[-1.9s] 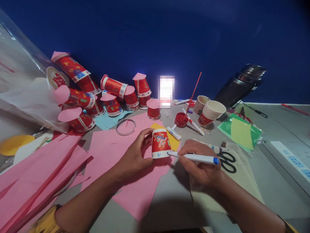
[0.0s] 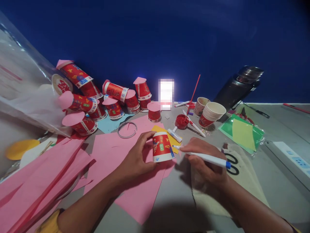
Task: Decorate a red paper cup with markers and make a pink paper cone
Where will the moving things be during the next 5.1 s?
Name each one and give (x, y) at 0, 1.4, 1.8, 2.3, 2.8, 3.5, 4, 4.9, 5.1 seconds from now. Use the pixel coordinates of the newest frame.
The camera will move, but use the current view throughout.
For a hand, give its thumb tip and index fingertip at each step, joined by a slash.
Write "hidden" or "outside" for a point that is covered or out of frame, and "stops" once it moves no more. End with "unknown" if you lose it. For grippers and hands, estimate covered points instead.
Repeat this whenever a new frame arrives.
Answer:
red paper cup with marker drawings: (162, 147) (161, 145) (157, 140) (151, 136) (148, 133) (149, 133) (157, 132) (156, 131) (153, 130)
white marker with blue end: (202, 157) (201, 154) (186, 145) (176, 145) (169, 149) stops
white marker with red tip: (197, 129) (197, 129) (197, 129) (197, 129) (197, 129) (193, 125) (200, 119) (213, 108) (204, 112)
left hand: (165, 162)/(159, 134) (165, 160)/(158, 132) (159, 154)/(153, 129) (156, 146)/(145, 125) (155, 137)/(140, 124) (152, 142)/(140, 124) (150, 144)/(151, 121) (153, 142)/(147, 123) (154, 139)/(144, 122)
right hand: (187, 156)/(179, 154) (186, 152)/(183, 152) (180, 146)/(175, 140) (174, 147)/(169, 138) (175, 144)/(167, 142) (195, 127)/(195, 127) (201, 123)/(199, 118) (213, 108)/(207, 110) (203, 112)/(198, 114)

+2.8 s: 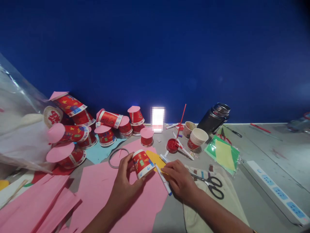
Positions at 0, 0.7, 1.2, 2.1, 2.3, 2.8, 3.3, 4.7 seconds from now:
red paper cup with marker drawings: (143, 164) (144, 163) (152, 164) (151, 161) (148, 159) (145, 157) (146, 157) (154, 165)
white marker with blue end: (163, 179) (163, 179) (163, 179) (163, 179) (163, 179) (163, 179) (163, 179) (178, 159)
white marker with red tip: (186, 153) (184, 149) (190, 146) (199, 142) (193, 143) (184, 156) (178, 153) (170, 155)
left hand: (150, 169)/(134, 153) (147, 173)/(135, 153) (146, 181)/(146, 151) (148, 175)/(142, 151) (149, 170)/(138, 150) (152, 165)/(136, 147) (154, 165)/(138, 148) (152, 180)/(150, 152)
right hand: (169, 173)/(162, 171) (186, 152)/(185, 151) (191, 150)/(188, 144) (199, 142)/(194, 141) (191, 142)/(188, 142) (183, 161)/(179, 154) (182, 161)/(179, 154) (169, 175)/(170, 154)

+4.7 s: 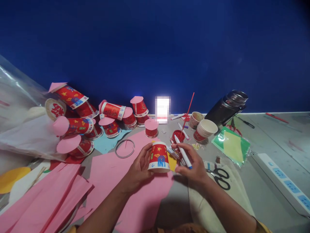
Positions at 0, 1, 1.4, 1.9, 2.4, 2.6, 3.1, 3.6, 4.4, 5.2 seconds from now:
red paper cup with marker drawings: (159, 157) (161, 166) stops
white marker with blue end: (183, 152) (185, 160) (190, 164) (184, 166) (184, 165) (184, 165) (184, 166) (184, 165) (184, 168) (184, 169)
left hand: (157, 173)/(154, 144) (156, 180)/(160, 151) (155, 179)/(160, 151) stops
right hand: (174, 167)/(175, 147) (178, 171)/(178, 151) (181, 162)/(178, 161) (176, 163)/(173, 163) (176, 163)/(172, 163) (176, 163)/(172, 163) (177, 163)/(173, 164) (176, 163)/(173, 164) (177, 165)/(174, 167) (176, 165)/(173, 167)

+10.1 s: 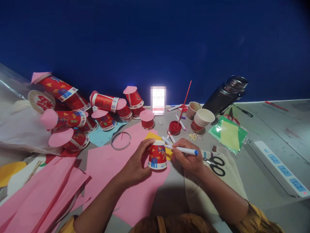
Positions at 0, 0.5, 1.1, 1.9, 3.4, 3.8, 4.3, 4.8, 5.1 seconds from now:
red paper cup with marker drawings: (158, 155) (157, 155) (158, 155) (158, 155) (158, 155) (158, 155) (157, 152) (155, 146) (158, 147)
white marker with blue end: (181, 150) (180, 152) (182, 152) (179, 154) (179, 154) (179, 152) (188, 149) (178, 156) (179, 152)
left hand: (153, 167)/(156, 142) (152, 166)/(156, 142) (153, 166)/(156, 141) (151, 166)/(156, 142) (152, 166)/(156, 142) (152, 166)/(156, 141) (154, 166)/(152, 140) (156, 162)/(146, 137) (158, 165)/(148, 138)
right hand: (174, 148)/(172, 150) (173, 151)/(171, 153) (174, 150)/(172, 152) (171, 151)/(168, 154) (171, 152)/(168, 155) (171, 151)/(169, 153) (178, 148)/(174, 146) (169, 153)/(168, 148) (173, 148)/(171, 145)

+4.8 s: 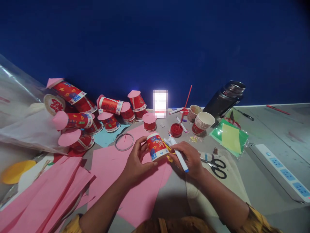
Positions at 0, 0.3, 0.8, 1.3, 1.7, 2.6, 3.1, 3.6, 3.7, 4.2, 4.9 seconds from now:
red paper cup with marker drawings: (157, 147) (160, 148) (165, 148) (165, 152) (171, 177) (154, 157) (155, 157) (155, 160) stops
white marker with blue end: (180, 157) (180, 153) (188, 146) (186, 146) (185, 154) (186, 164) (178, 169) (176, 171) (176, 171) (175, 173) (178, 171)
left hand: (158, 162)/(148, 139) (160, 165)/(151, 139) (155, 159)/(151, 140) (153, 161)/(151, 138) (158, 188)/(175, 159) (153, 170)/(154, 142) (156, 168)/(156, 142) (155, 171)/(157, 145) stops
right hand: (170, 153)/(170, 149) (175, 149)/(173, 146) (178, 146)/(179, 140) (176, 150)/(177, 143) (178, 167)/(174, 159) (176, 161)/(174, 162) (169, 168)/(165, 169) (165, 170)/(163, 171) (165, 170)/(164, 171) (164, 172)/(162, 175) (167, 168)/(164, 172)

